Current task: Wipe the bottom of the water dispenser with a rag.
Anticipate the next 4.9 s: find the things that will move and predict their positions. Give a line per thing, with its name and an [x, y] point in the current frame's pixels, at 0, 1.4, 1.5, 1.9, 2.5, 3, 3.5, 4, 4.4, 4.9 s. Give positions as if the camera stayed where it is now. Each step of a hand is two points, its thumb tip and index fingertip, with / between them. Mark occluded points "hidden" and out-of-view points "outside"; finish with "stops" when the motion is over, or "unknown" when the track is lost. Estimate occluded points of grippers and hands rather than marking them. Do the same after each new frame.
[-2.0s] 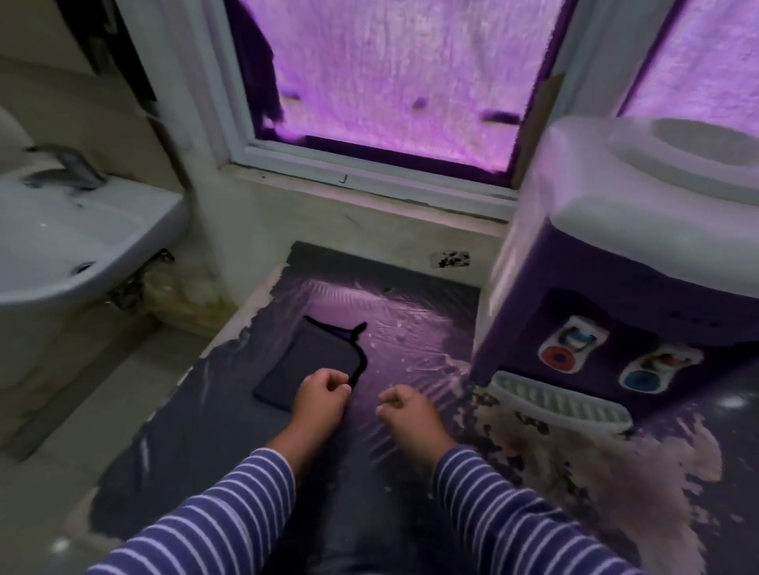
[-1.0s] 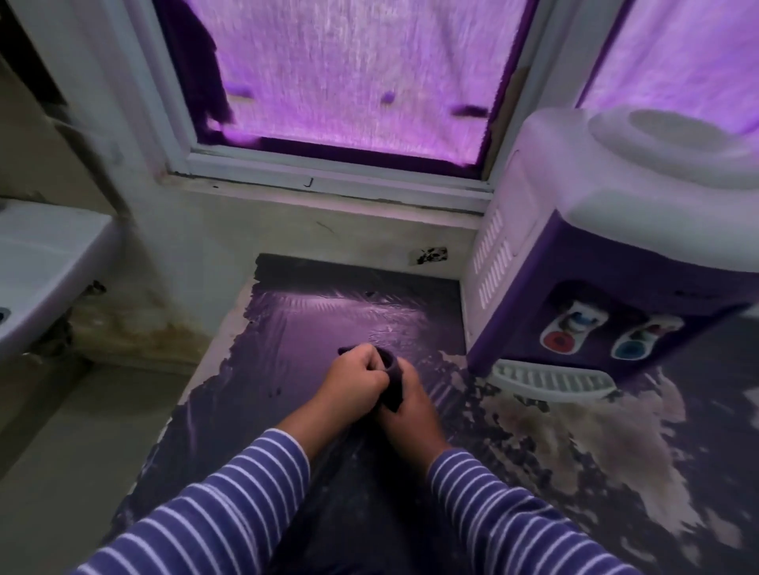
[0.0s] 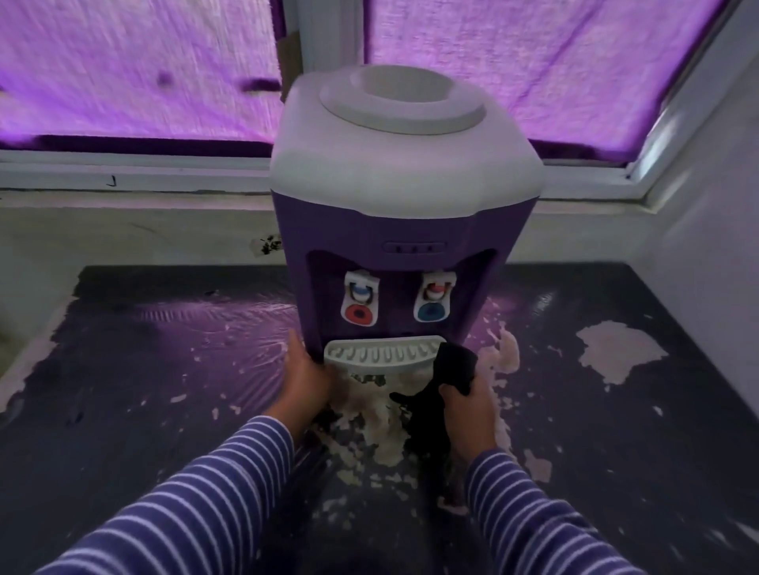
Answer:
dark rag with purple underside and hanging loop: [439, 391] [374, 398] [396, 393] [354, 403] [358, 402] [333, 396] [409, 382] [405, 364] [409, 361] [395, 360]
left hand: [346, 354]/[314, 326] [332, 352]/[311, 338] [332, 351]/[310, 337] [329, 353]/[308, 335] [329, 356]/[308, 337] [324, 352]/[309, 335] [328, 357]/[307, 339] stops
right hand: [445, 389]/[450, 367] [391, 388]/[386, 351] [412, 384]/[403, 347] [370, 391]/[366, 360] [374, 389]/[363, 358] [341, 375]/[344, 354] [425, 359]/[428, 336] [414, 365]/[418, 339] [419, 360]/[426, 335] [403, 365]/[409, 337]

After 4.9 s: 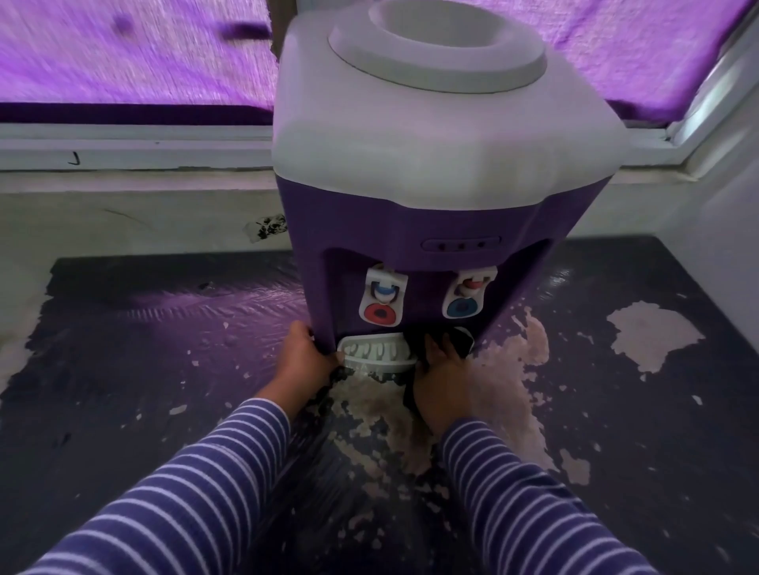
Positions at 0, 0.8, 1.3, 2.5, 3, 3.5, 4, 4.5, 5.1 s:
dark rag with purple underside and hanging loop: [417, 358] [402, 358] [360, 355] [417, 361] [423, 363] [427, 367] [362, 361] [384, 364] [444, 379]
right hand: [425, 362]/[429, 330] [407, 359]/[413, 330] [366, 381]/[356, 351] [433, 369]/[425, 337] [435, 369]/[441, 336] [444, 373]/[441, 341] [373, 390]/[362, 360] [382, 393]/[375, 371] [460, 380]/[454, 357]

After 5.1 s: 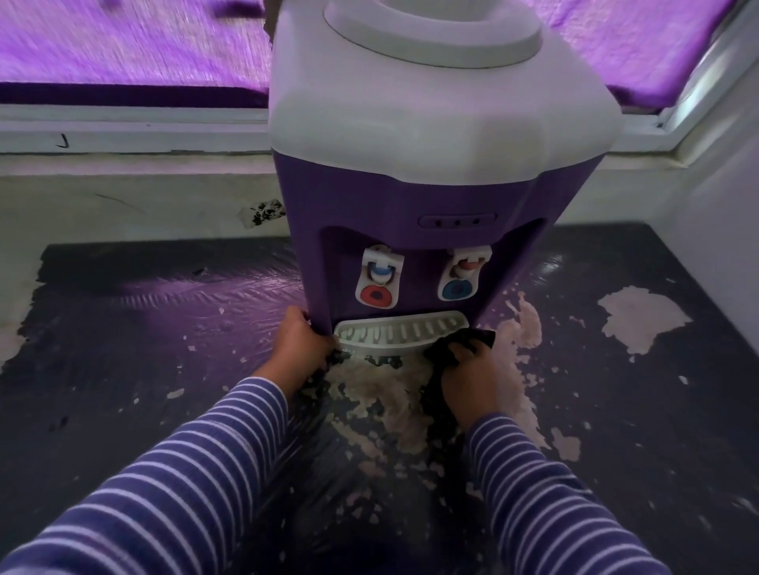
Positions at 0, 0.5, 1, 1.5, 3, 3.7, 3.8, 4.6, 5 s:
dark rag with purple underside and hanging loop: [439, 362] [376, 362] [350, 363] [340, 358] [407, 350] [422, 339] [406, 341] [389, 339] [406, 344]
right hand: [455, 363]/[449, 341] [378, 376]/[381, 353] [366, 375]/[359, 358] [334, 379]/[327, 363] [418, 355]/[405, 327] [441, 343]/[442, 311] [416, 353]/[418, 318] [399, 342]/[400, 314] [423, 357]/[405, 318]

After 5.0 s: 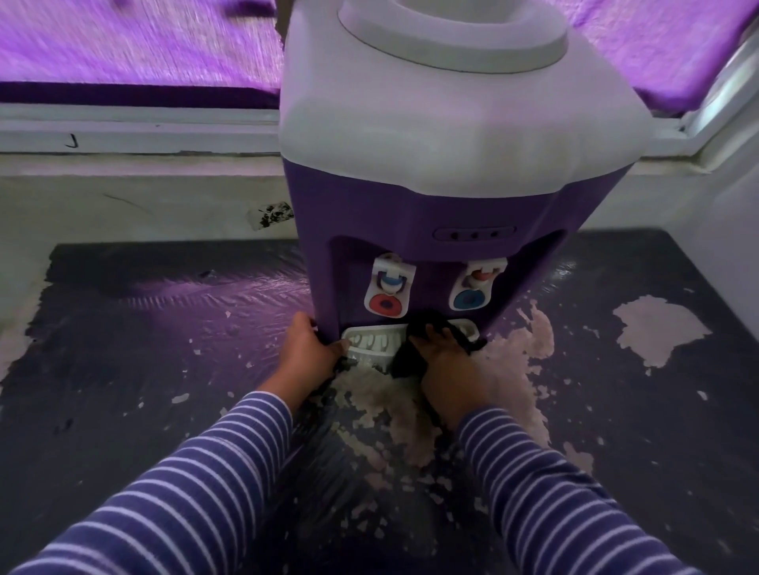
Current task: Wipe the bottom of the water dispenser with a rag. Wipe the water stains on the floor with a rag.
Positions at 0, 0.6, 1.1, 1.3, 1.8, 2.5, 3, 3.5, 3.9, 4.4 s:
dark rag with purple underside and hanging loop: [414, 352] [391, 353] [359, 365] [391, 368] [411, 390] [331, 416] [267, 421] outside outside outside
left hand: [348, 341]/[321, 326] [347, 342]/[322, 326] [346, 341]/[322, 326] [346, 341]/[320, 327] [349, 343]/[324, 327] [339, 369]/[340, 347] [250, 377]/[261, 357] outside outside outside
right hand: [432, 366]/[414, 325] [382, 392]/[382, 349] [370, 382]/[364, 366] [402, 383]/[392, 359] [428, 391]/[429, 375] [343, 399]/[344, 354] [297, 396]/[282, 341] outside outside outside

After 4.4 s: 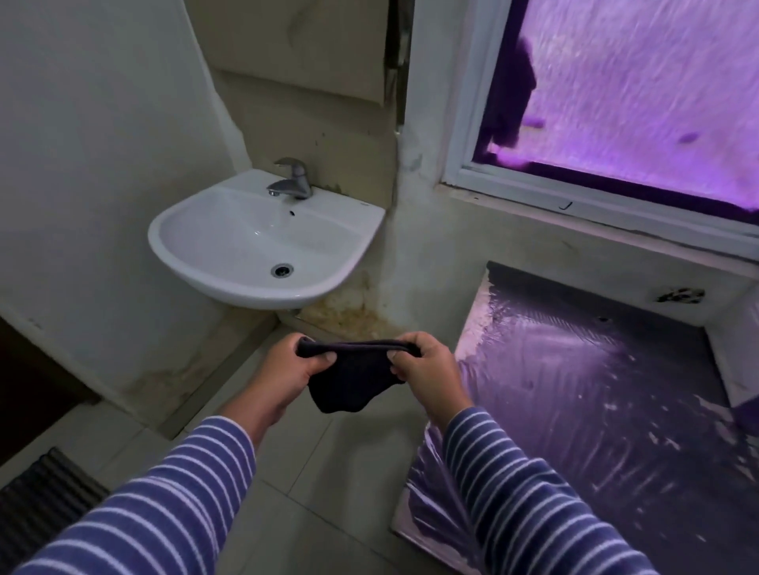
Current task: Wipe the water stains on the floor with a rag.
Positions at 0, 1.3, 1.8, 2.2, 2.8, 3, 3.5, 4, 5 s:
dark rag with purple underside and hanging loop: [355, 373] [281, 452] [303, 475] [295, 489] [294, 490] [288, 498] [303, 502] [303, 488] [286, 472]
left hand: [332, 354]/[320, 353] [268, 436]/[270, 433] [286, 467]/[291, 463] [304, 515]/[303, 514] [252, 474]/[253, 473] [253, 496]/[253, 499] [260, 482]/[259, 463] [262, 466]/[261, 451] [261, 453]/[261, 442]
right hand: [391, 355]/[389, 351] [301, 463]/[294, 456] [317, 489]/[316, 481] [306, 518]/[307, 504] [326, 519]/[326, 512] [307, 510]/[313, 502] [294, 507]/[313, 488] [286, 492]/[300, 474] [276, 472]/[286, 467]

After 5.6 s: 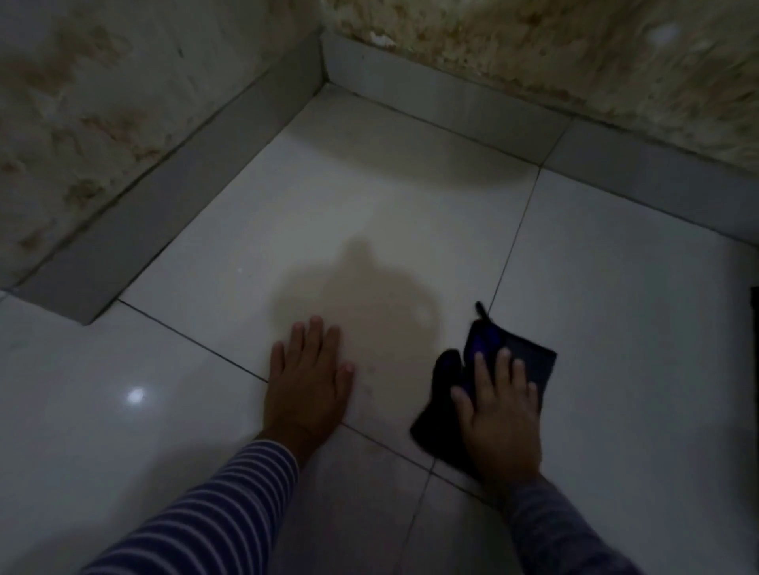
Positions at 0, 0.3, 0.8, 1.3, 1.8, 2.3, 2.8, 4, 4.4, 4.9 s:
dark rag with purple underside and hanging loop: [477, 401] [395, 424] [458, 438] [483, 434] [479, 459] [485, 530] [388, 515] [326, 412] [282, 444] [352, 424]
left hand: [348, 361]/[332, 326] [348, 363]/[332, 325] [416, 390]/[410, 350] [436, 404]/[426, 375] [433, 403]/[429, 365] [424, 466]/[422, 420] [351, 483]/[352, 432] [220, 426]/[219, 390] [221, 425]/[227, 391] [293, 400]/[290, 371]
right hand: [455, 388]/[477, 365] [366, 441]/[384, 400] [434, 443]/[452, 407] [456, 440]/[471, 404] [447, 461]/[466, 419] [450, 543]/[473, 487] [355, 548]/[376, 489] [291, 422]/[316, 373] [261, 474]/[266, 424] [328, 440]/[343, 396]

